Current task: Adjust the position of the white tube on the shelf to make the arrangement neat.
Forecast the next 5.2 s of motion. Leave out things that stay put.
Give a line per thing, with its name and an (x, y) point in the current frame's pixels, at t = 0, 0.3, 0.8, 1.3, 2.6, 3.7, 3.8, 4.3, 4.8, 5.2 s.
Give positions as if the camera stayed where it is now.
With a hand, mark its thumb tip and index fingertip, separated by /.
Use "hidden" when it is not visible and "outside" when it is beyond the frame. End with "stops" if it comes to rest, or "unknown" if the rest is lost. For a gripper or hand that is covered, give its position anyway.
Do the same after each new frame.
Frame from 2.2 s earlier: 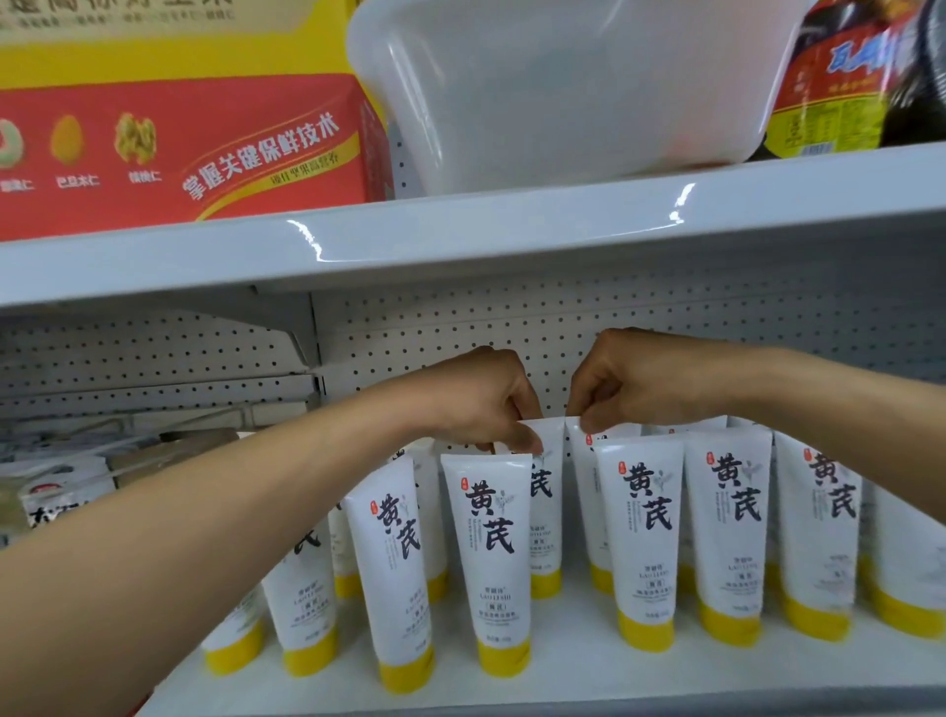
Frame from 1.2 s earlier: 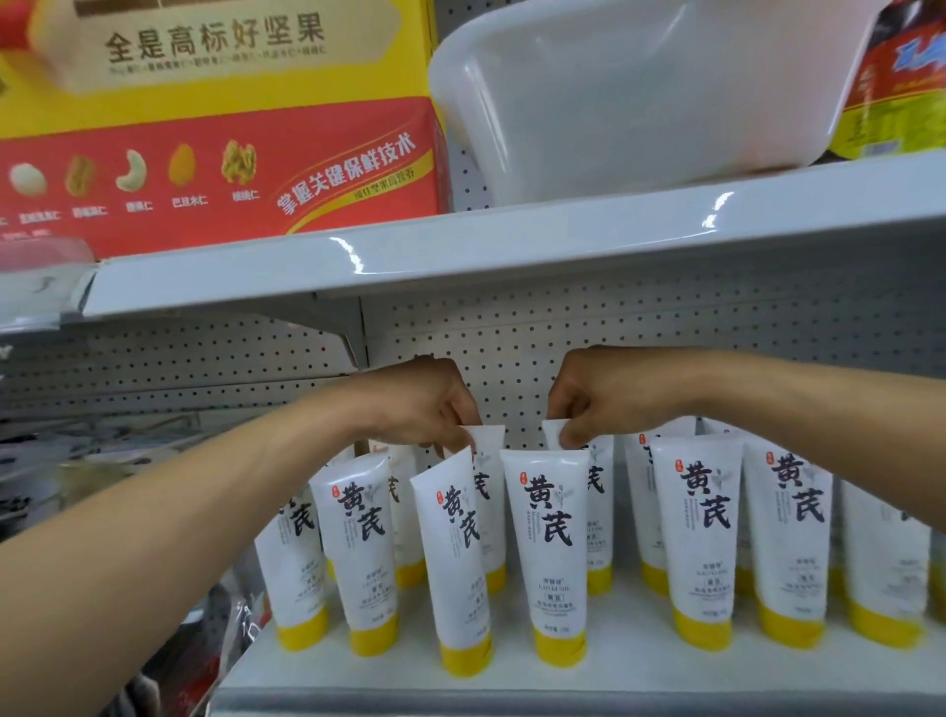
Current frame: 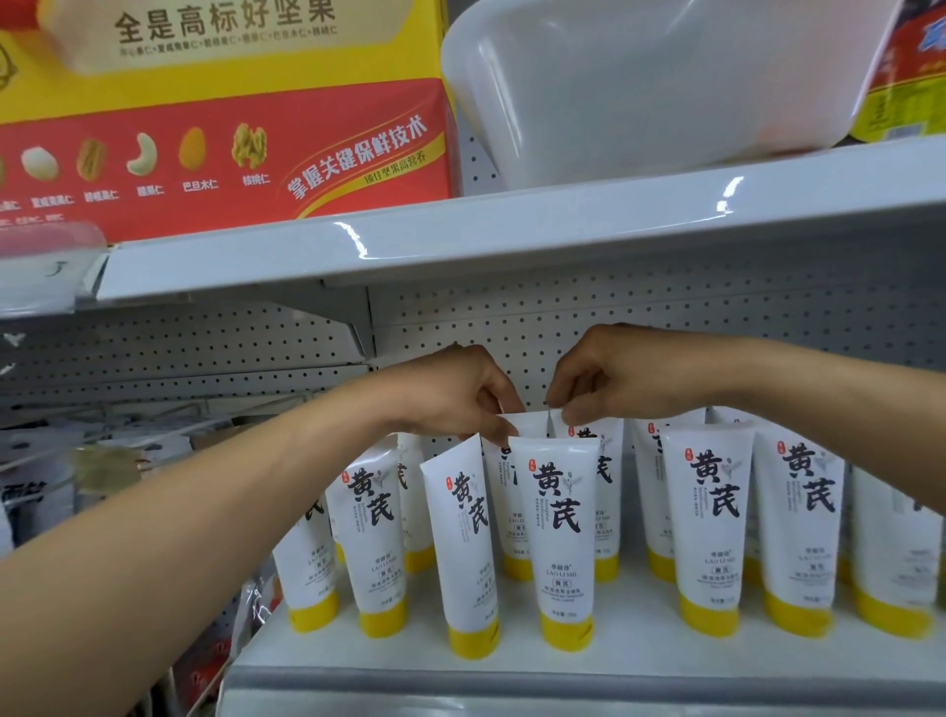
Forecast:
white tube with yellow cap: (464, 545) (464, 545) (477, 542) (512, 531) (515, 539) (524, 531) stops
white tube with yellow cap: (562, 541) (562, 541) (573, 540) (608, 536) stops
white tube with yellow cap: (513, 495) (527, 513) (527, 513) (527, 513) hidden hidden hidden hidden (504, 423) (487, 427)
white tube with yellow cap: (605, 492) (662, 517) (662, 517) (662, 517) (662, 517) (662, 517) (662, 517) (662, 517) hidden hidden
left hand: (517, 435)/(525, 426) (511, 364)/(492, 375) (488, 480)/(479, 480) (512, 469)/(511, 462) (621, 480)/(610, 449) (534, 499)/(529, 467) (538, 498)/(534, 465) (506, 412)/(504, 386) (397, 436)/(418, 423) (433, 435)/(442, 423)
right hand: (554, 415)/(542, 412) (536, 403)/(535, 410) (561, 480)/(564, 479) (595, 481)/(598, 477) (658, 471)/(668, 476) (589, 482)/(605, 468) (590, 482)/(603, 470) (564, 424)/(562, 413) (472, 419)/(469, 420) (477, 428)/(475, 432)

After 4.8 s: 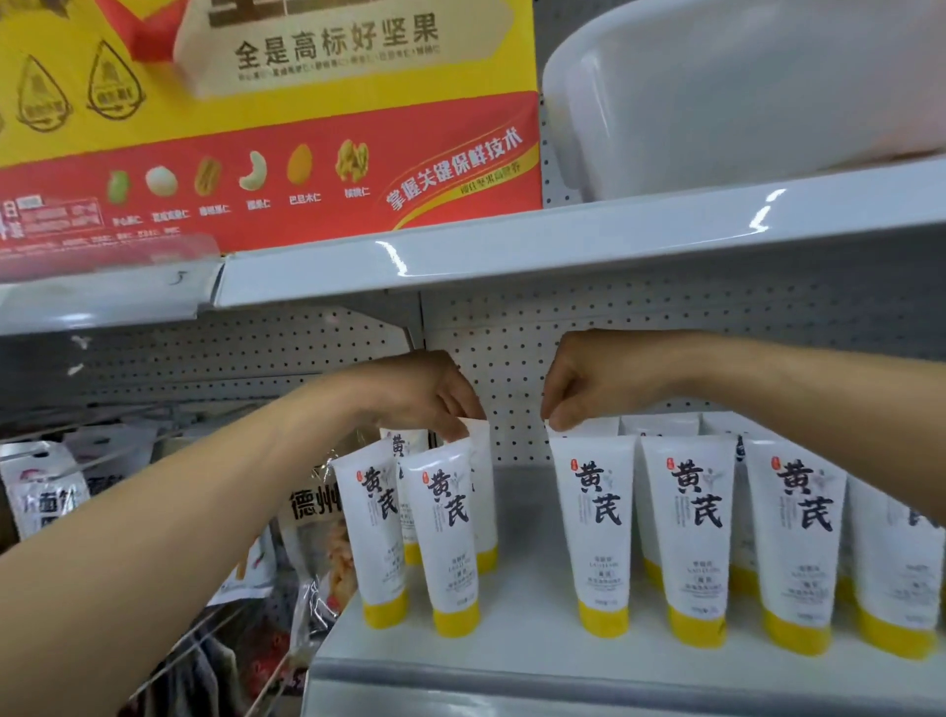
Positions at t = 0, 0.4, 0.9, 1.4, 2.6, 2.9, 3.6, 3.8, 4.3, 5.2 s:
white tube with yellow cap: (446, 537) (446, 537) (446, 537) (446, 537) (512, 529) stops
white tube with yellow cap: (405, 488) (405, 488) (405, 488) (405, 488) (405, 488) (405, 488) (410, 491) (414, 489) (441, 502) (453, 504)
white tube with yellow cap: (479, 495) (491, 497) (509, 501) (509, 502) (517, 429) (517, 429) (517, 429) (502, 431) stops
left hand: (466, 439)/(484, 426) (501, 438)/(507, 426) (517, 440)/(524, 431) (517, 440)/(531, 432) (515, 488)/(517, 475) (518, 488)/(521, 472) (410, 419)/(432, 407) (401, 430)/(422, 423) (443, 432)/(457, 426) (439, 396)/(434, 383)
right hand: (543, 423)/(538, 424) (547, 433)/(544, 436) (551, 432)/(551, 440) (547, 431)/(541, 435) (569, 489)/(590, 481) (570, 491)/(591, 481) (496, 409)/(491, 410) (478, 430)/(484, 440) (484, 437)/(494, 448) (476, 405)/(475, 408)

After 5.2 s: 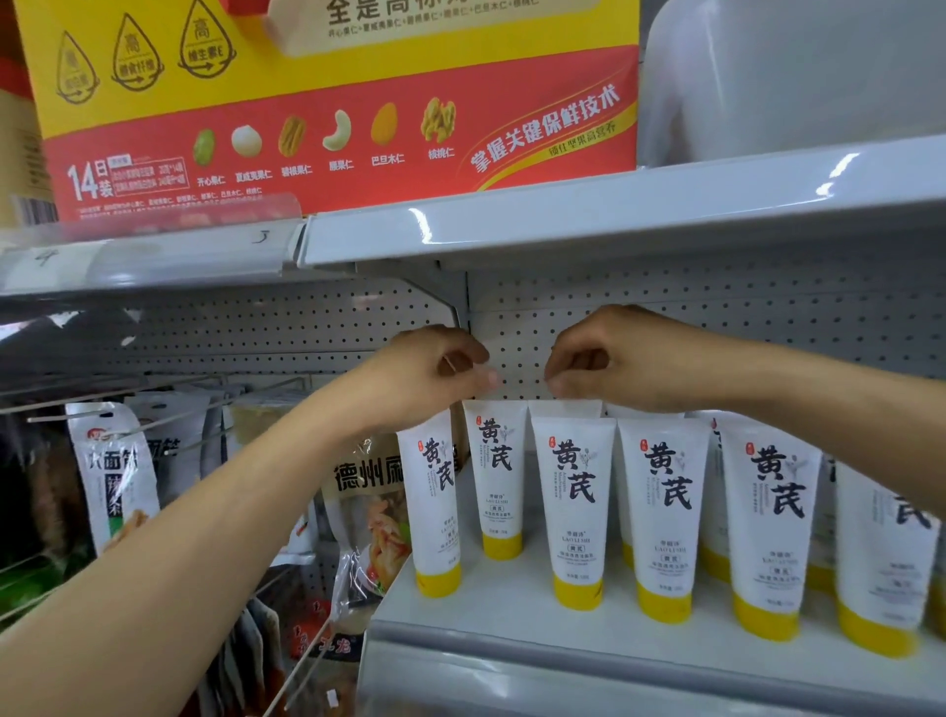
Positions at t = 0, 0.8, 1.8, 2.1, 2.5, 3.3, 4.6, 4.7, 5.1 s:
white tube with yellow cap: (430, 503) (463, 500) (476, 496) (477, 497) (481, 496) (490, 492) (487, 503) stops
left hand: (502, 371)/(492, 359) (493, 458)/(477, 445) (532, 550)/(462, 484) (536, 569)/(474, 500) (509, 591)/(472, 510) (507, 582)/(485, 508) (703, 602)/(624, 521) (695, 583)/(614, 518) (682, 574)/(614, 515)
right hand: (542, 381)/(539, 385) (549, 464)/(589, 456) (572, 491)/(560, 458) (590, 645)/(574, 595) (545, 640)/(550, 551) (512, 650)/(533, 550) (751, 654)/(725, 595) (756, 650)/(725, 597) (775, 643)/(724, 586)

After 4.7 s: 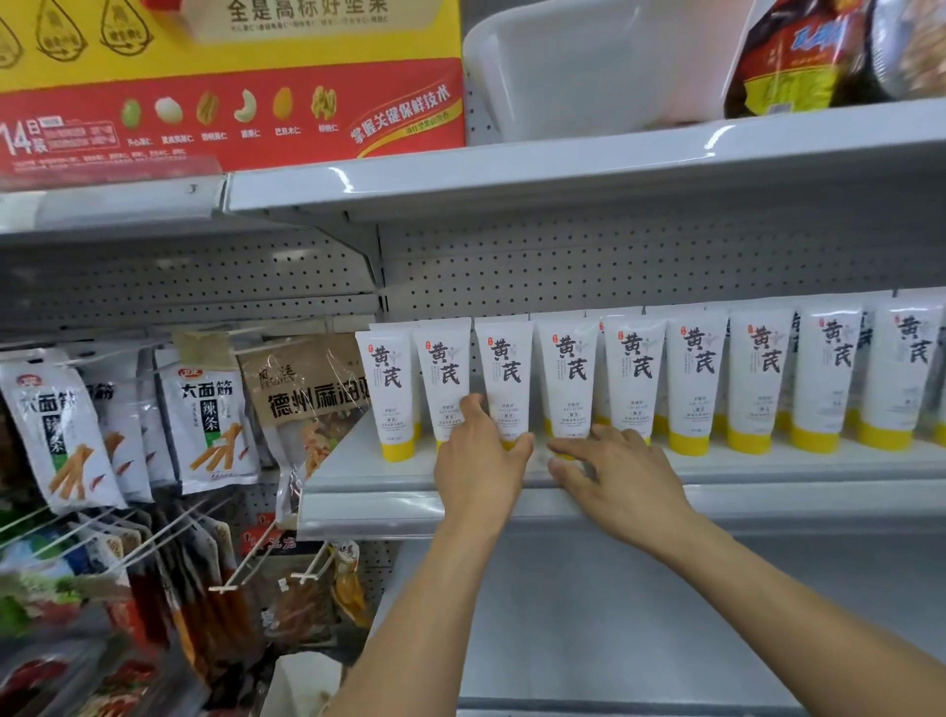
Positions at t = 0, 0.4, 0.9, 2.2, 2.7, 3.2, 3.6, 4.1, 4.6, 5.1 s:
left hand: (526, 428)/(479, 395) (520, 425)/(480, 394) (519, 428)/(486, 398) (688, 458)/(659, 413) (717, 449)/(677, 423) (849, 463)/(782, 431) (851, 458)/(776, 420) (847, 454)/(799, 426) outside/(936, 408) outside/(922, 404)
right hand: (552, 455)/(545, 435) (565, 452)/(546, 429) (562, 453)/(545, 429) (722, 451)/(666, 420) (768, 436)/(746, 430) (840, 459)/(811, 430) (877, 461)/(807, 428) (891, 464)/(826, 433) outside outside

